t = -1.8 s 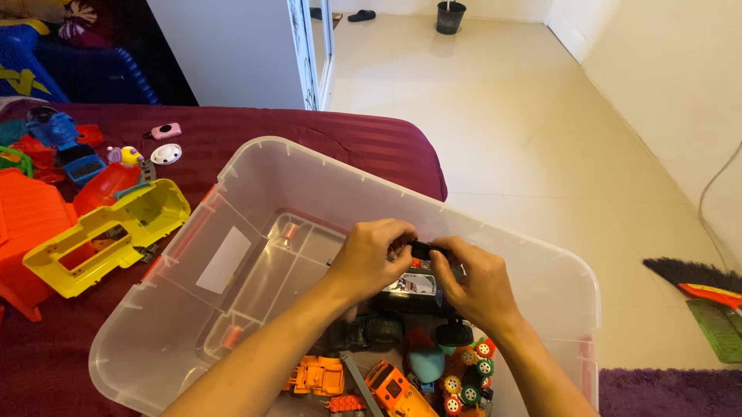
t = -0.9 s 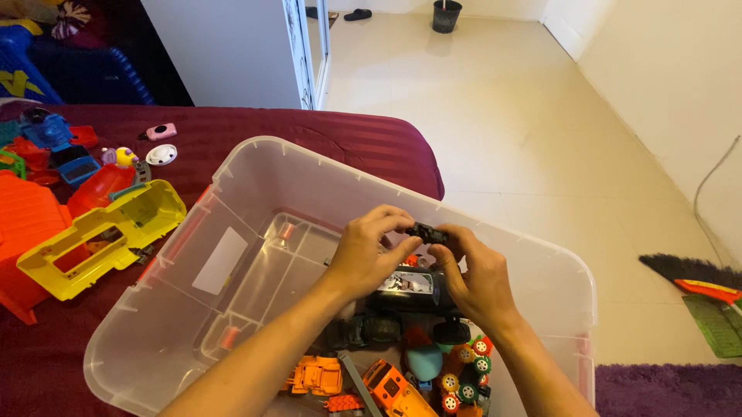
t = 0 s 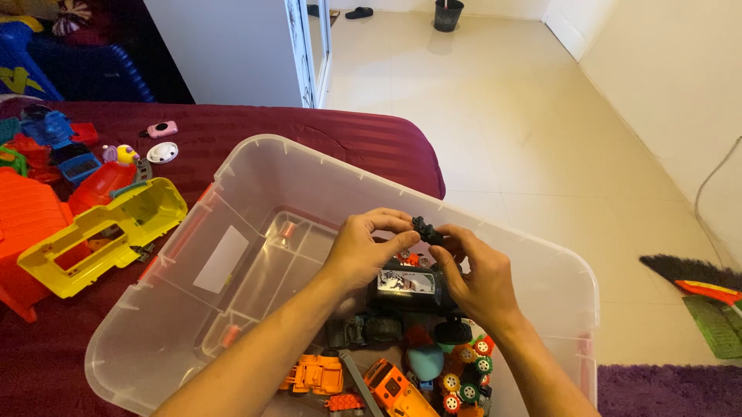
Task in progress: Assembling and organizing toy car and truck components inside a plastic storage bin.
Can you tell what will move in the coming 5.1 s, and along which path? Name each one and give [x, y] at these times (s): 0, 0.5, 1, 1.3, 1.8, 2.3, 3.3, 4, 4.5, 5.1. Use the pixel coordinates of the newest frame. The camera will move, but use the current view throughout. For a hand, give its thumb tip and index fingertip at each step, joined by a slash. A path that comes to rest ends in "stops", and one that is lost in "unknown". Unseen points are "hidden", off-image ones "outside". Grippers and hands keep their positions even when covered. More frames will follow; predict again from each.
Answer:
small black toy car part: [427, 232] [424, 236] [423, 236] [424, 236] [421, 234] [433, 230] [449, 240] [448, 233] [438, 247] [450, 237]
left hand: [416, 237]/[415, 233] [417, 241]/[417, 234] [417, 242]/[420, 234] [417, 242]/[420, 236] [417, 239]/[418, 235] [427, 245]/[427, 238] [436, 268]/[439, 244] [437, 264]/[443, 240] [393, 208]/[419, 213] [433, 261]/[443, 244]
right hand: [434, 248]/[439, 229] [423, 255]/[434, 240] [425, 256]/[434, 240] [425, 255]/[433, 238] [424, 257]/[429, 241] [429, 254]/[434, 242] [447, 252]/[437, 255] [450, 245]/[437, 236] [437, 255]/[435, 230] [450, 250]/[436, 251]

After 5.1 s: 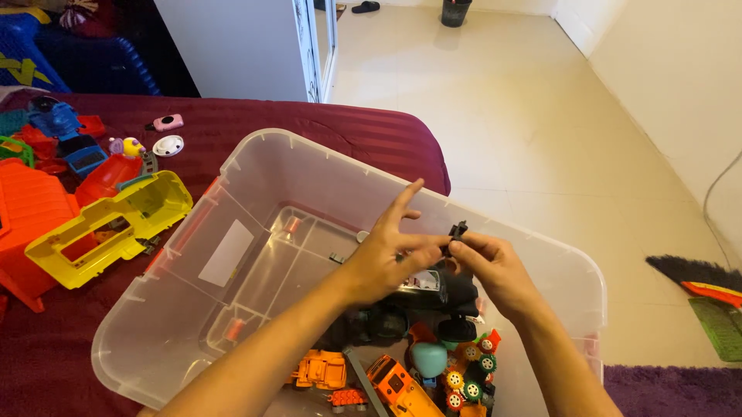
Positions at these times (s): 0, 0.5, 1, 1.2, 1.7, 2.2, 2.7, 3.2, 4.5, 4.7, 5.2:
small black toy car part: [456, 235] [445, 250] [441, 249] [441, 248] [440, 247] [441, 248] [441, 249] [441, 249] [438, 237] stops
left hand: [439, 260]/[449, 243] [439, 255]/[437, 251] [442, 267]/[435, 257] [440, 268]/[435, 251] [432, 260]/[436, 245] stops
right hand: [455, 249]/[441, 250] [436, 258]/[436, 235] [437, 263]/[436, 236] [441, 259]/[439, 235] [439, 251]/[440, 233] [440, 253]/[440, 235] [442, 254]/[440, 236] [443, 254]/[440, 235] [433, 261]/[441, 222] stops

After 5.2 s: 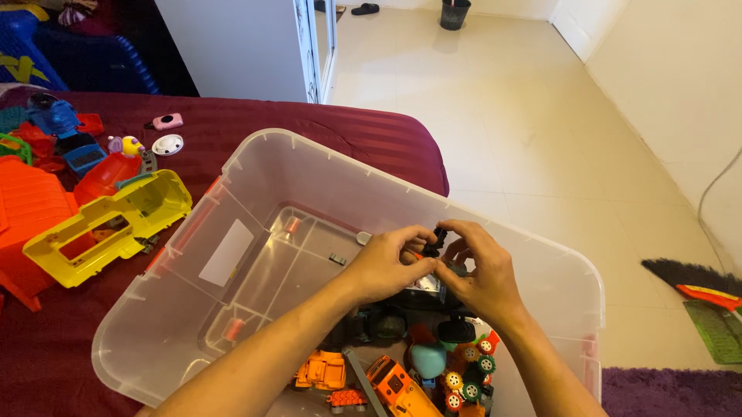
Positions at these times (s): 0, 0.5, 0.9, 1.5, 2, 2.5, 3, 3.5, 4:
small black toy car part: [436, 241] [436, 241] [436, 241] [436, 238] [436, 238] [440, 237] [451, 242] [443, 241] [435, 249]
left hand: [435, 263]/[435, 244] [433, 264]/[434, 243] [433, 264]/[434, 244] [434, 259]/[433, 239] [432, 258]/[430, 239] [438, 256]/[437, 236] [441, 259]/[441, 245] [439, 272]/[438, 246] [427, 237]/[431, 244]
right hand: [433, 262]/[441, 225] [434, 262]/[442, 224] [434, 262]/[442, 225] [434, 261]/[444, 222] [436, 259]/[446, 222] [437, 257]/[447, 223] [459, 244]/[468, 209] [457, 246]/[448, 223] [442, 256]/[436, 272]

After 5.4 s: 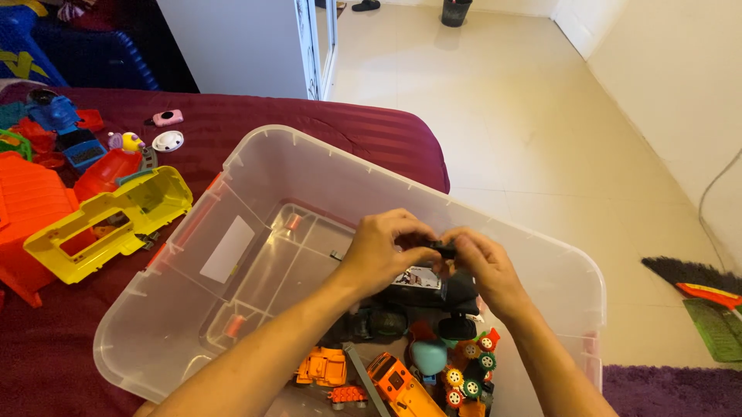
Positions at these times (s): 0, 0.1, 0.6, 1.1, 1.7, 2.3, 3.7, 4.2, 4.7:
small black toy car part: [441, 248] [438, 243] [437, 233] [431, 230] [432, 244] hidden hidden hidden hidden
red plastic toy truss arch: hidden hidden hidden hidden hidden outside outside outside [165, 411]
left hand: [437, 253]/[436, 237] [431, 246]/[431, 233] [432, 238]/[435, 222] [424, 229]/[425, 219] [426, 234]/[421, 227] [368, 202]/[370, 180] outside outside [178, 253]/[221, 282]
right hand: [459, 241]/[440, 246] [453, 243]/[443, 236] [464, 239]/[455, 228] [448, 240]/[446, 225] [443, 247]/[441, 238] [407, 268]/[406, 251] outside outside unknown

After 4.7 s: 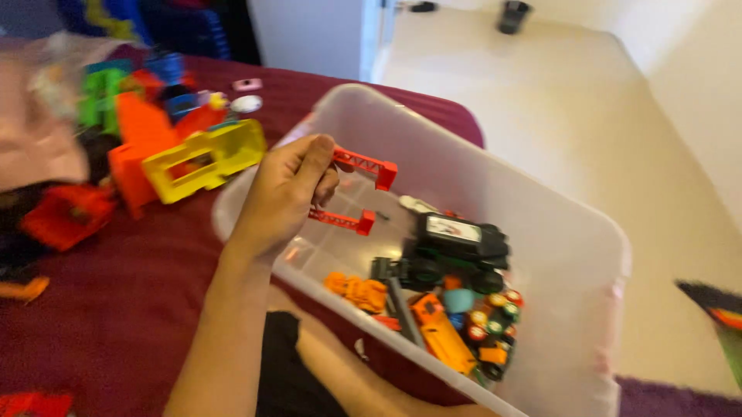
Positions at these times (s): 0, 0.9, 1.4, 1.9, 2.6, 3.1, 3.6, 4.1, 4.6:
red plastic toy truss arch: [350, 189] [501, 159] [488, 170] [501, 170] [505, 175] [503, 178] [514, 207] [491, 195] [493, 195]
left hand: [324, 139]/[339, 172] [470, 197]/[474, 190] [461, 203]/[463, 196] [466, 194]/[470, 186] [462, 194]/[465, 190] [460, 170]/[474, 193] [456, 183]/[462, 183] [464, 186]/[471, 209] [458, 171]/[442, 214]
right hand: outside [511, 200]/[525, 174] [494, 212]/[484, 204] [505, 211]/[493, 204] [511, 212]/[503, 208] [545, 195]/[505, 197] [511, 209]/[507, 214] [509, 215]/[500, 221] [527, 203]/[513, 243]

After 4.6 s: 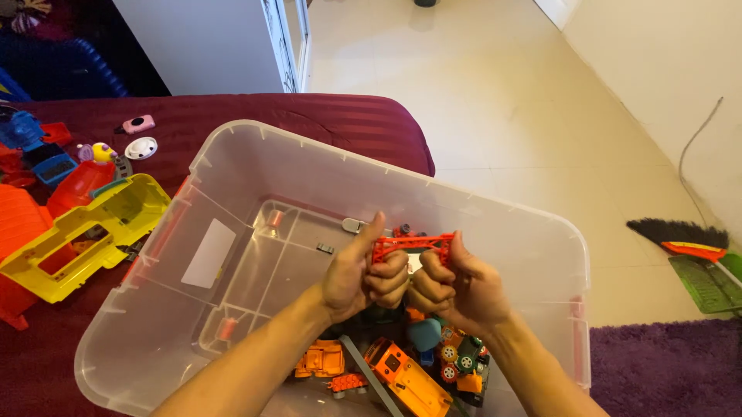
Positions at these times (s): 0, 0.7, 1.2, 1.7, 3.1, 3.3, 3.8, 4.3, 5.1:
red plastic toy truss arch: [414, 248] [409, 260] [418, 248] [409, 234] [415, 240] [435, 234] [411, 244] [404, 240] [425, 245]
left hand: [375, 211]/[367, 265] [388, 222]/[357, 261] [410, 261]/[407, 234] [391, 238]/[389, 208] [393, 235]/[397, 213] [395, 259]/[412, 205] [380, 229]/[391, 210] [384, 218]/[382, 219] [401, 245]/[408, 229]
right hand: [462, 227]/[456, 279] [432, 278]/[443, 279] [450, 227]/[432, 249] [450, 243]/[441, 206] [442, 253]/[432, 215] [484, 234]/[452, 206] [435, 261]/[428, 218] [425, 272]/[420, 228] [455, 240]/[447, 219]

